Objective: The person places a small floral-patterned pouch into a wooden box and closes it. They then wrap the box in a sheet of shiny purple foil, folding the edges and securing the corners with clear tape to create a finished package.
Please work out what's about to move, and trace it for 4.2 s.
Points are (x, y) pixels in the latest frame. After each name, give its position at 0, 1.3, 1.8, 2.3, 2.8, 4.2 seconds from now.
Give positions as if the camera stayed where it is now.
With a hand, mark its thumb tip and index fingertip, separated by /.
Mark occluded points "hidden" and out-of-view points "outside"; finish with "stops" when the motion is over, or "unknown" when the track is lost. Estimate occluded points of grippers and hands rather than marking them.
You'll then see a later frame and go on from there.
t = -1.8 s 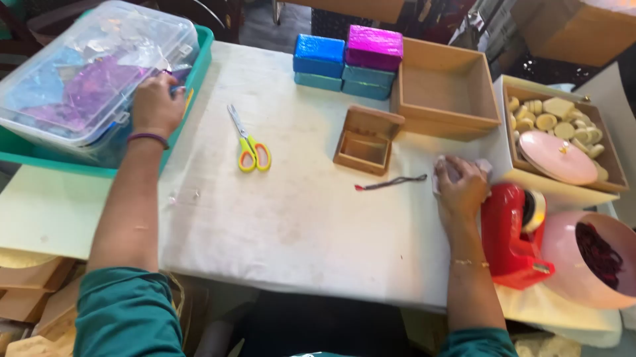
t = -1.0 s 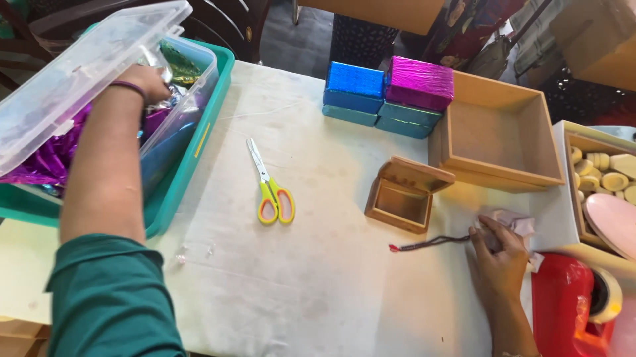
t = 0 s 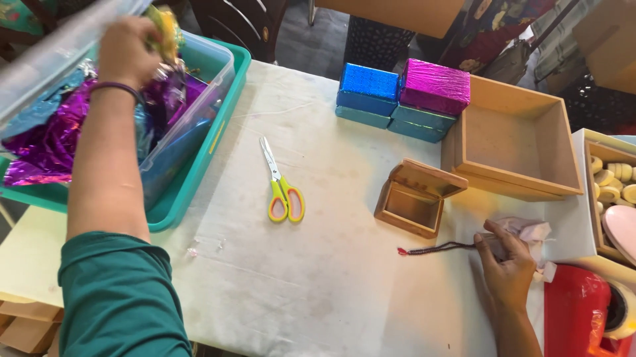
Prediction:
clear plastic lid: (55, 50) (89, 97) (18, 82) (188, 131) stops
yellow floral pouch: (165, 35) hidden (178, 41) (223, 49) (435, 301) (492, 269)
pale pink cloth: (523, 240) (523, 240) (523, 240) (509, 248) (499, 231) (465, 247)
green and gold patterned pouch: hidden hidden hidden (208, 113) (216, 102) (216, 102)
left hand: (154, 51)/(156, 42) (171, 76)/(175, 71) outside/(151, 2) (191, 2)/(186, 10) (467, 257)/(478, 231) (434, 245)/(455, 243)
right hand: (477, 237)/(488, 224) (475, 234)/(483, 220) (480, 239)/(485, 226) (479, 255)/(493, 238) (493, 246)/(502, 231) (461, 289)/(460, 256)

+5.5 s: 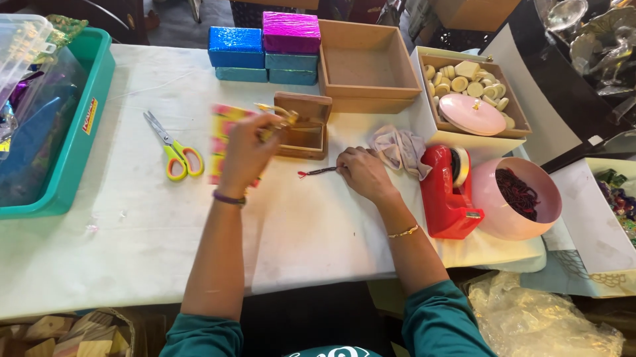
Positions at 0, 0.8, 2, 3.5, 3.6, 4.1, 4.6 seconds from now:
yellow floral pouch: (231, 144) (286, 166) (296, 176) (319, 172) (332, 167) (335, 151) (327, 182)
dark cord with red tip: (322, 171) (381, 141) hidden hidden hidden hidden hidden
left hand: (280, 131)/(281, 122) (333, 187)/(326, 185) (332, 166)/(327, 173) (303, 131)/(315, 141) (318, 150)/(327, 133) (306, 144)/(314, 131) (308, 178)/(319, 169)
right hand: (340, 170)/(341, 168) (396, 132)/(396, 131) (338, 171)/(334, 174) (343, 161)/(341, 153) (360, 144)/(354, 141) (368, 147)/(360, 135) (361, 199)/(345, 198)

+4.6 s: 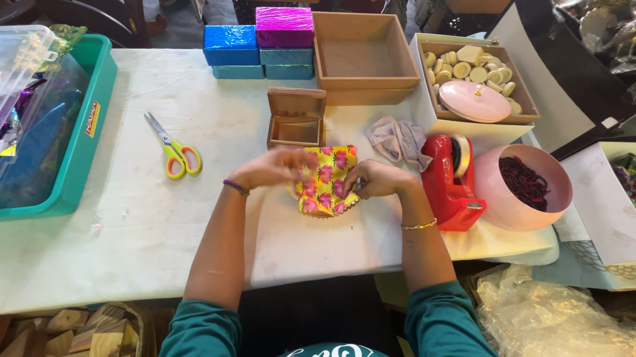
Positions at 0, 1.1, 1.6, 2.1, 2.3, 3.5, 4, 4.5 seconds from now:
yellow floral pouch: (327, 180) (326, 174) (327, 163) (327, 164) (329, 164) (325, 161) (324, 172) (307, 152)
small hinged wooden box: (296, 119) (296, 119) (296, 119) (296, 119) (296, 119) (272, 109) (288, 128) (308, 152)
left hand: (306, 177)/(317, 167) (305, 197)/(307, 182) (310, 156)/(301, 151) (298, 157)/(290, 154) (300, 147)/(306, 146) (309, 158)/(290, 120) (303, 175)/(297, 151) (286, 148)/(275, 147)
right hand: (362, 197)/(346, 196) (356, 198)/(353, 184) (345, 156)/(353, 152) (345, 160)/(356, 158) (349, 160)/(353, 154) (335, 161)/(344, 147) (339, 174)/(339, 149) (325, 144)/(341, 135)

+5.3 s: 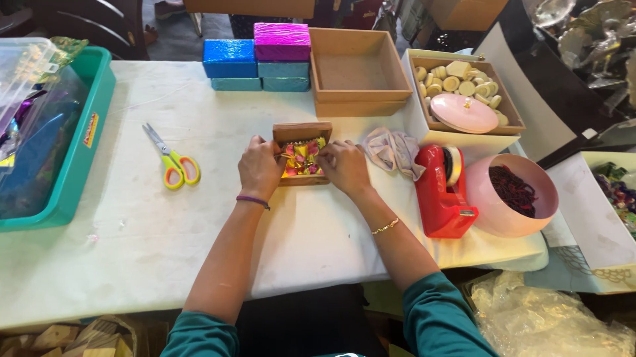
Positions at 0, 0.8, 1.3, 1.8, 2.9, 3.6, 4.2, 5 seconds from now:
clear plastic lid: (20, 79) (20, 79) (20, 79) (20, 79) (20, 79) outside outside outside
purple and silver foil sheet: hidden hidden hidden hidden outside outside outside (292, 139)
left hand: (283, 158)/(278, 152) (290, 169)/(286, 156) (286, 172)/(286, 166) (255, 124)/(276, 137) (199, 119)/(194, 115) outside outside (221, 115)/(246, 109)
right hand: (318, 159)/(322, 157) (316, 165)/(313, 155) (312, 171)/(318, 167) (348, 139)/(330, 134) (377, 152)/(374, 141) (371, 148)/(374, 136) (368, 147)/(373, 134) (340, 163)/(332, 136)

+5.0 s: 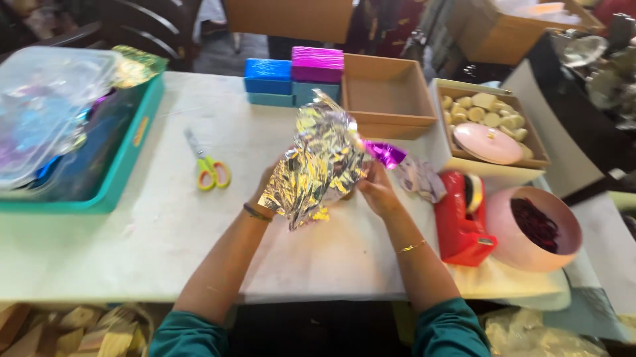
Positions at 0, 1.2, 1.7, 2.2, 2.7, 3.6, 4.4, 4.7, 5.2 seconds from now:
purple and silver foil sheet: (320, 161) (360, 205) (359, 201) (340, 196) (341, 180) (337, 175) (336, 194) (336, 211) (333, 217)
left hand: (257, 134)/(279, 130) (331, 195)/(343, 156) (339, 203)/(339, 152) (325, 186)/(325, 175) (316, 171)/(321, 172) (299, 156)/(302, 156) (294, 151)/(293, 162) (295, 151)/(293, 159) (282, 145)/(286, 150)
right hand: (363, 186)/(356, 160) (348, 181)/(336, 178) (375, 163)/(375, 161) (368, 170)/(372, 158) (365, 166)/(367, 167) (384, 157)/(383, 158) (382, 164)/(381, 155) (374, 170)/(373, 168) (375, 164)/(375, 164)

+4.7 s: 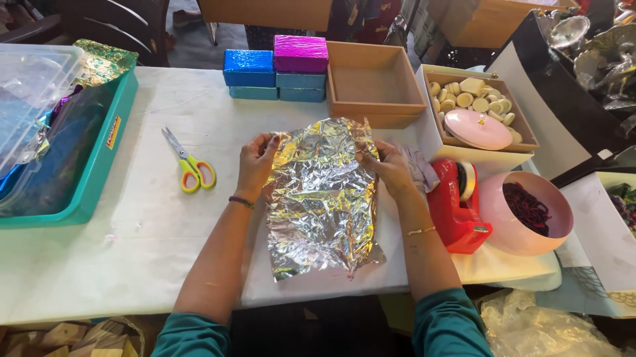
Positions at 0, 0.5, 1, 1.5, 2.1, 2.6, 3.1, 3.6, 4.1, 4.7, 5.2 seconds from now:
purple and silver foil sheet: (323, 198) (320, 204) (325, 209) (321, 206) (311, 166) (310, 152) (286, 159) (311, 143) (313, 141) (311, 145) (302, 164)
left hand: (279, 139)/(277, 147) (266, 132)/(270, 137) (279, 139)/(279, 142) (269, 134)/(268, 140) (271, 146)/(259, 133) (260, 142)/(267, 139) (238, 139)/(242, 127) (313, 188)/(312, 159) (286, 162)/(293, 157) (270, 160)/(265, 157) (241, 138)/(241, 142)
right hand: (361, 156)/(360, 154) (362, 150)/(362, 150) (359, 151)/(362, 139) (369, 145)/(372, 142) (361, 155)/(370, 133) (361, 148)/(364, 151) (337, 178)/(348, 145) (356, 160)/(354, 155) (356, 162)/(353, 151) (359, 172)/(355, 154) (353, 184)/(344, 162)

